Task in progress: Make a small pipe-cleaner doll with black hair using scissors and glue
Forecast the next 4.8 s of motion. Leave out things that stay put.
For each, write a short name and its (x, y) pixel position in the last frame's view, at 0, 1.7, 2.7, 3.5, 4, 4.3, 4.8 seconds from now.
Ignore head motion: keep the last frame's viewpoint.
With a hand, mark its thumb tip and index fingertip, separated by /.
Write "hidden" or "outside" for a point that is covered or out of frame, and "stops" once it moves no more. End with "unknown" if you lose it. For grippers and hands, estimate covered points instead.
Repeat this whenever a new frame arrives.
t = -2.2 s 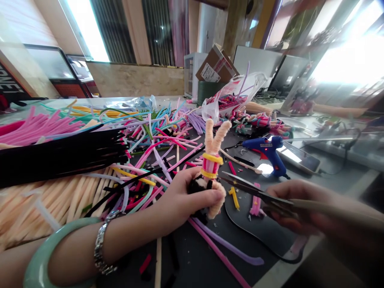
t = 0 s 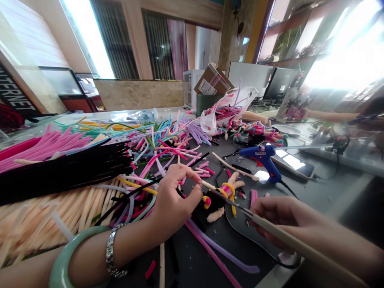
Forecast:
large scissors with gray-beige handles: (253, 216) (264, 210) (265, 212) (268, 215) (269, 214) (267, 213) (257, 207)
left hand: (197, 184)/(198, 185) (202, 192)/(202, 196) (202, 186)/(209, 189) (207, 193)/(207, 197) (207, 191)/(207, 197) (205, 188)/(205, 194) (199, 173)/(201, 181)
right hand: (254, 232)/(256, 231) (277, 213)/(259, 220) (275, 217)/(263, 225) (270, 221)/(265, 228) (280, 223)/(267, 227) (283, 218)/(262, 224) (279, 216)/(256, 223)

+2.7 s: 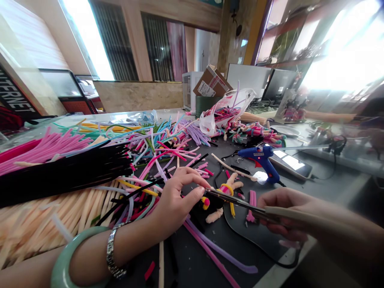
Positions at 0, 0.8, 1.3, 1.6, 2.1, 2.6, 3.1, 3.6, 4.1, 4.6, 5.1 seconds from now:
large scissors with gray-beige handles: (263, 212) (266, 215) (266, 215) (264, 213) (255, 207) (254, 207) (251, 205) (261, 175) (258, 196) (282, 168) (267, 173)
left hand: (201, 187)/(207, 190) (206, 194)/(205, 198) (205, 192)/(205, 198) (204, 189)/(204, 195) (197, 174)/(199, 182) (203, 172)/(203, 181) (201, 173)/(201, 180) (191, 166)/(185, 175) (210, 185)/(200, 182) (225, 217)/(224, 192) (239, 241)/(235, 228)
right hand: (272, 217)/(261, 225) (267, 221)/(262, 228) (276, 223)/(264, 227) (279, 218)/(260, 225) (275, 216)/(254, 223) (283, 218)/(254, 227) (271, 212)/(248, 229) (289, 192)/(259, 197) (262, 223)/(249, 202) (294, 199)/(265, 191) (284, 199)/(260, 204)

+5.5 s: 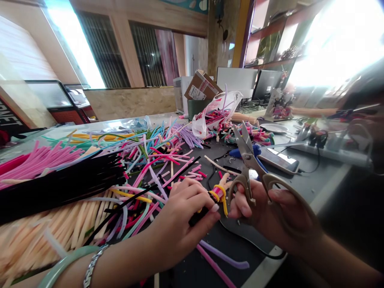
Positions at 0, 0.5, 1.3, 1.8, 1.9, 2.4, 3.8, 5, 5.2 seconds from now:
pipe-cleaner doll with black hair: (215, 195) (215, 195) (208, 192) (195, 168) (196, 168) (195, 169) (197, 172) stops
large scissors with gray-beige handles: (253, 167) (256, 161) (242, 178) (247, 194) (246, 198) (243, 202) (242, 203) (235, 203) (234, 202)
left hand: (217, 213)/(214, 219) (195, 180)/(187, 175) (208, 213)/(211, 196) (197, 187)/(193, 175) (197, 187)/(193, 175) (195, 188)/(189, 177) (198, 194)/(195, 183) (189, 191)/(194, 185) (186, 191)/(196, 186)
right hand: (268, 190)/(246, 194) (257, 176)/(248, 179) (240, 192)/(238, 190) (256, 224)/(241, 205) (256, 228)/(239, 208) (255, 219)/(240, 212) (249, 214)/(241, 213) (232, 226)/(244, 216) (234, 228)/(242, 215)

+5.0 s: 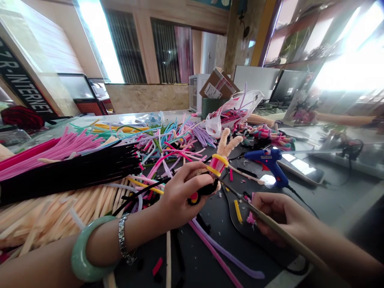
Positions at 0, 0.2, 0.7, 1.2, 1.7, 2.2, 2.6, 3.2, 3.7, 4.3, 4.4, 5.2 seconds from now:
pipe-cleaner doll with black hair: (215, 170) (215, 171) (215, 172) (217, 173) (217, 173) (217, 175) (219, 175) (220, 176) (218, 174) (217, 176) (217, 175) (219, 178)
large scissors with gray-beige handles: (252, 207) (251, 206) (251, 206) (253, 208) (254, 212) (255, 213) (259, 213) (267, 217) (270, 218) stops
left hand: (204, 188)/(212, 183) (201, 188)/(213, 184) (202, 189)/(214, 186) (199, 191)/(215, 190) (201, 191)/(216, 190) (198, 191)/(216, 189) (198, 193)/(218, 191) (203, 191)/(217, 190) (201, 191)/(217, 188) (202, 193)/(216, 189) (204, 194)/(216, 188) (207, 195)/(218, 192)
right hand: (250, 231)/(262, 222) (251, 233)/(258, 221) (257, 238)/(256, 217) (252, 235)/(258, 222) (249, 233)/(256, 229) (251, 241)/(257, 228) (264, 245)/(262, 228) (281, 242)/(258, 220) (291, 239)/(260, 227) (292, 239)/(259, 224) stops

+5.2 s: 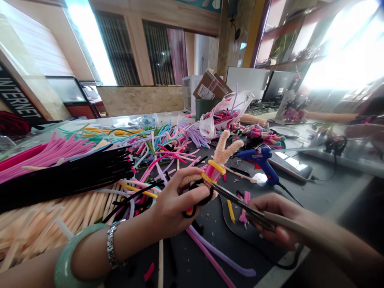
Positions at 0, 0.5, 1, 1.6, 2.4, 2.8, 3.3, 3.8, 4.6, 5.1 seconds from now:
pipe-cleaner doll with black hair: (209, 178) (210, 179) (213, 183) (214, 184) (214, 183) (215, 183) (220, 191) (219, 190) (216, 185) (204, 174)
large scissors with gray-beige handles: (261, 216) (263, 216) (262, 219) (259, 219) (259, 219) (260, 221) (263, 228) (263, 228) (264, 223) (259, 213)
left hand: (199, 197)/(208, 193) (198, 196)/(209, 195) (197, 199)/(213, 201) (201, 203)/(214, 202) (198, 201)/(213, 201) (200, 203)/(214, 201) (211, 214)/(211, 183) (209, 211)/(211, 183) (197, 205)/(216, 200) (199, 192)/(206, 181)
right hand: (279, 235)/(251, 222) (281, 236)/(259, 231) (281, 239)/(252, 224) (277, 240)/(252, 227) (276, 241)/(260, 233) (278, 240)/(256, 233) (281, 264)/(257, 238) (292, 264)/(259, 238) (284, 272)/(255, 231) unknown

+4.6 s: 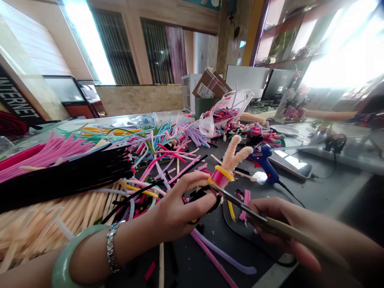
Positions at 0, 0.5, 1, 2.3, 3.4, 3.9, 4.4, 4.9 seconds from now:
pipe-cleaner doll with black hair: (217, 183) (204, 173) (201, 171) (208, 175) (210, 178) (212, 180) stops
large scissors with gray-beige handles: (265, 222) (260, 212) (256, 204) (241, 190) (255, 190) (261, 192) stops
left hand: (198, 204)/(217, 198) (200, 191)/(207, 180) (205, 185)/(199, 171) (209, 192)/(200, 174) (206, 200)/(202, 182) (201, 202)/(211, 199) (200, 202)/(208, 196) (202, 200)/(213, 192)

